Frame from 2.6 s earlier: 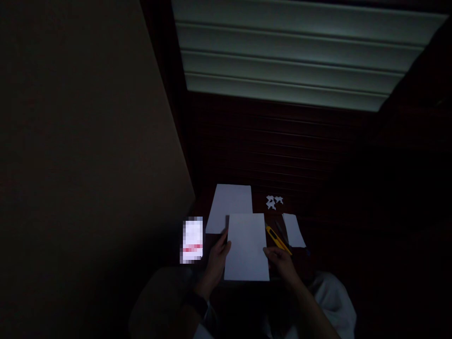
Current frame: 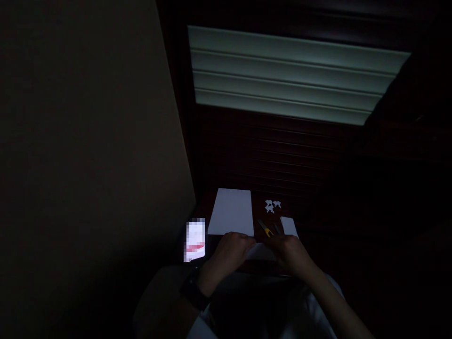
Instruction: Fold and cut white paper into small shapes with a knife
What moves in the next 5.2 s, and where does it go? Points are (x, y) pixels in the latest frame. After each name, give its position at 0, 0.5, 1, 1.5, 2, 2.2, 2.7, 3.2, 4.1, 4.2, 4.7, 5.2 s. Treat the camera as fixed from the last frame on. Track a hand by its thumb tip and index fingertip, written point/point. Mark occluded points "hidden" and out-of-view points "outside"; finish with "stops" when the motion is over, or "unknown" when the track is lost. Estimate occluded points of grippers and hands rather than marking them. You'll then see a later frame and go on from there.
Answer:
folded white paper sheet: (258, 252) (257, 254) (257, 253) (259, 252) (267, 233) (246, 238) (223, 234) (224, 237) (232, 237) (232, 236) (252, 247) (251, 242)
yellow utility knife: (270, 234) (270, 234) (270, 234) (270, 234) (270, 234) (270, 234) (270, 234) (269, 234) (286, 237) (287, 239) (297, 256) (282, 252)
left hand: (254, 245)/(255, 251) (244, 249)/(253, 251) (239, 246)/(248, 248) (244, 253)/(250, 257) (250, 269)/(252, 257) (248, 246)/(252, 245) (224, 239)/(218, 230) (223, 245)/(218, 234) (228, 253)/(225, 242) (228, 253)/(225, 241) (242, 241)/(243, 234) (243, 241)/(233, 225)

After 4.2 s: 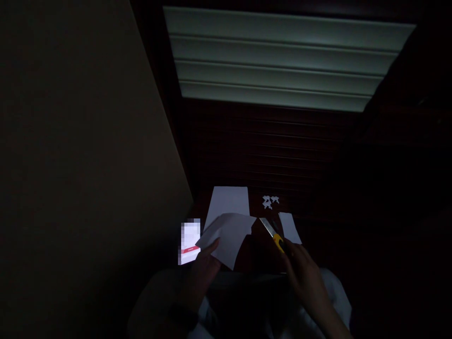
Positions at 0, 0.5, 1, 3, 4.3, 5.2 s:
folded white paper sheet: (227, 236) (249, 248) (248, 241) stops
yellow utility knife: (281, 247) (294, 263) (280, 254) (278, 247) hidden (276, 261)
left hand: (224, 256)/(220, 242) (238, 242)/(240, 234) (240, 240)/(230, 224) (249, 250)/(253, 244) (236, 245)/(239, 244) (236, 276)/(253, 250)
right hand: (286, 256)/(282, 240) (279, 254)/(280, 245) (267, 254)/(270, 244) (270, 246)/(271, 242) unknown

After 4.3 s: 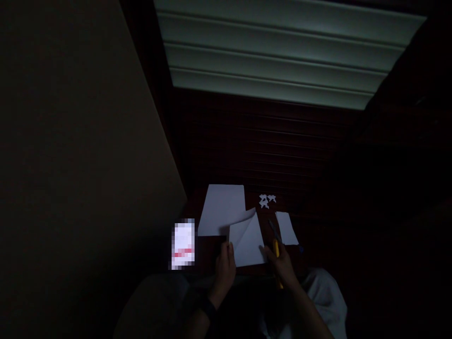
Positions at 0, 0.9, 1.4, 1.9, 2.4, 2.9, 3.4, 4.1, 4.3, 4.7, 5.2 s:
folded white paper sheet: (246, 239) (247, 241) (245, 247) (245, 246) (243, 249) (241, 250) (240, 249) (239, 247) (239, 248) (239, 247) hidden
yellow utility knife: hidden (272, 262) (276, 261) (279, 261) (278, 264) (280, 271) (278, 272) (276, 269) stops
left hand: (232, 248)/(235, 246) (231, 280)/(250, 253) (236, 277)/(247, 270) (262, 280)/(265, 265) (267, 257)/(272, 244) (268, 252)/(268, 237) (267, 251)/(269, 237) (265, 247)/(267, 233) stops

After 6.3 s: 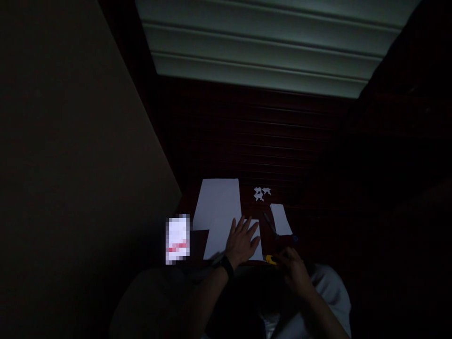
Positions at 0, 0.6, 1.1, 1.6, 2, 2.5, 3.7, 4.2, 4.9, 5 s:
left hand: (260, 238)/(260, 223) (238, 244)/(242, 230) (238, 245)/(242, 230) (238, 244)/(241, 230) (238, 244)/(241, 230) (238, 240)/(240, 226) (246, 244)/(248, 229) (247, 245)/(249, 230) unknown
right hand: (281, 266)/(271, 255) (280, 265)/(271, 255) (279, 265)/(269, 254) (278, 265)/(269, 252) (279, 268)/(269, 256) (277, 265)/(270, 253) (274, 265)/(269, 254) (272, 264)/(266, 253) stops

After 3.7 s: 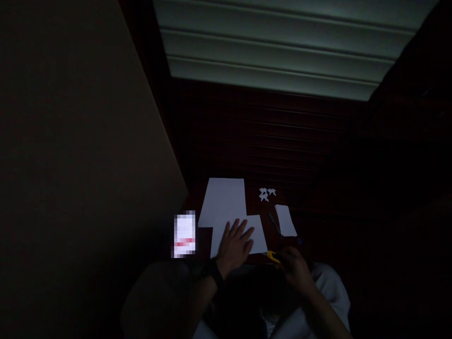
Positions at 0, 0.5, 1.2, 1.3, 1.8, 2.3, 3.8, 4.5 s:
right hand: (280, 265)/(274, 253) (277, 263)/(272, 252) (276, 263)/(270, 252) (275, 263)/(270, 252) (277, 263)/(270, 252) (281, 264)/(273, 256) (275, 250)/(267, 240) (272, 251)/(265, 241)

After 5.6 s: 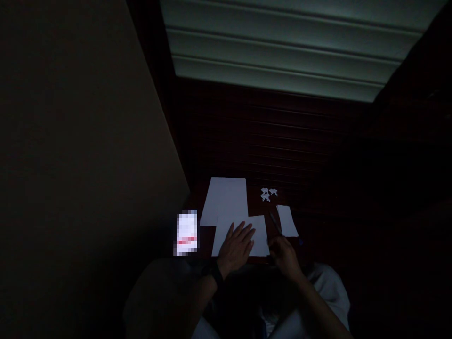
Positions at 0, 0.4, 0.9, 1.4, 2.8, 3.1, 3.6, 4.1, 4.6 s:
left hand: (253, 244)/(258, 230) (253, 242)/(257, 229) (243, 240)/(246, 227) (246, 242)/(249, 228) (248, 245)/(251, 229) unknown
right hand: (276, 252)/(270, 246) (270, 255)/(269, 249) (273, 262)/(269, 253) (276, 268)/(271, 260) (276, 267)/(269, 262) (278, 269)/(272, 268) (278, 269)/(275, 269) (279, 269)/(272, 265) (280, 267)/(270, 263)

